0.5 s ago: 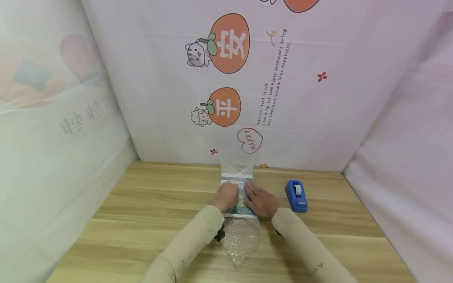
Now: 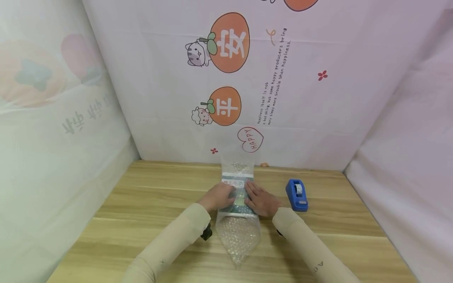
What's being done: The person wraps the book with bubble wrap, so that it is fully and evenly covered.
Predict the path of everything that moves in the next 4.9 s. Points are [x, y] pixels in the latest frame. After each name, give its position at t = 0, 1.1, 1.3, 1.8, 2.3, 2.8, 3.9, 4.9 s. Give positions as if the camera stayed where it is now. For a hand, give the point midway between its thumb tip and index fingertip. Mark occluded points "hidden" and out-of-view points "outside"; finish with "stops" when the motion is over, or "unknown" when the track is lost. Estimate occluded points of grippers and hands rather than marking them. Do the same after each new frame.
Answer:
clear bubble wrap sheet: [239, 214] [239, 213] [239, 213] [239, 213] [238, 208] [239, 200] [238, 195] [238, 194]
left hand: [239, 197] [237, 232] [238, 239] [241, 241] [240, 237] [238, 226] [239, 189] [238, 190]

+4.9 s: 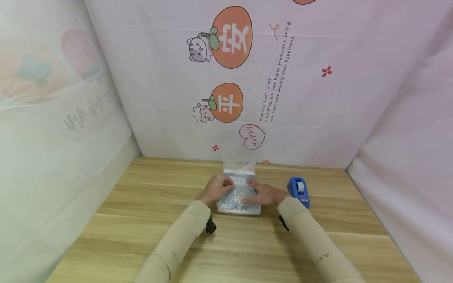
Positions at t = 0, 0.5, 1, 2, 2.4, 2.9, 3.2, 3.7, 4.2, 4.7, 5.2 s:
left hand: [239, 187] [239, 187] [239, 186] [244, 212] stops

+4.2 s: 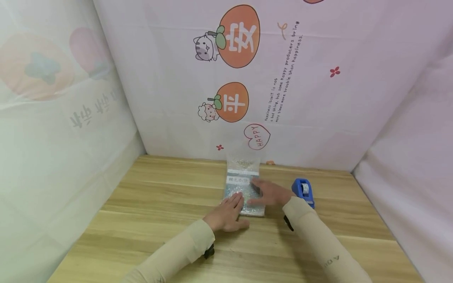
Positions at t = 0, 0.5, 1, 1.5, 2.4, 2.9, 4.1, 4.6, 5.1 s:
right hand: [254, 190] [259, 173] [265, 163] [263, 164] [262, 164] [258, 158] [245, 166] [246, 177] [246, 184]

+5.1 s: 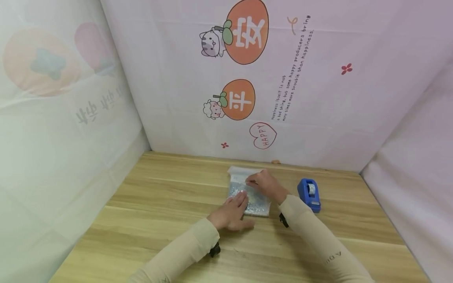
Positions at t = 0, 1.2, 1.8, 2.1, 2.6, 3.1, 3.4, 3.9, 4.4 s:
left hand: [255, 209] [243, 192] [246, 184] [250, 189] [250, 192] stops
right hand: [251, 184] [251, 196] [246, 203] [247, 202] [249, 202] [253, 201] [252, 198] [268, 186] [301, 190]

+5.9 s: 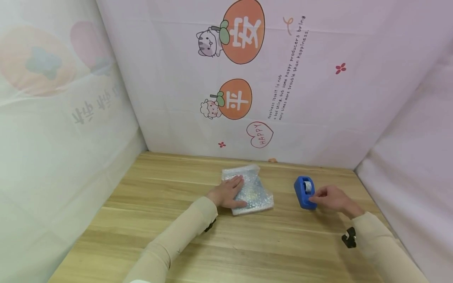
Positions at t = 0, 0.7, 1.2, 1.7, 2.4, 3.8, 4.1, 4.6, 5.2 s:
piece of clear tape: hidden hidden [311, 196] [312, 199] [313, 203] [313, 206] stops
right hand: [316, 201] [320, 201] [318, 201] [319, 201] [322, 208] [320, 211] [321, 211] [322, 213] [325, 214]

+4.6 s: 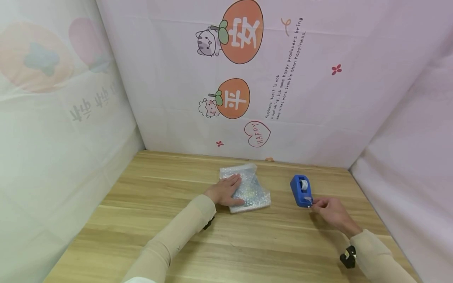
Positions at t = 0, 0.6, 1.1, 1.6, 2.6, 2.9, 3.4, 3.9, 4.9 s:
piece of clear tape: [310, 204] [311, 204] [311, 206] [291, 202] [250, 189] [246, 189] stops
right hand: [318, 210] [321, 212] [316, 210] [296, 202] [256, 189] [251, 190] [251, 192] [250, 192] [252, 189]

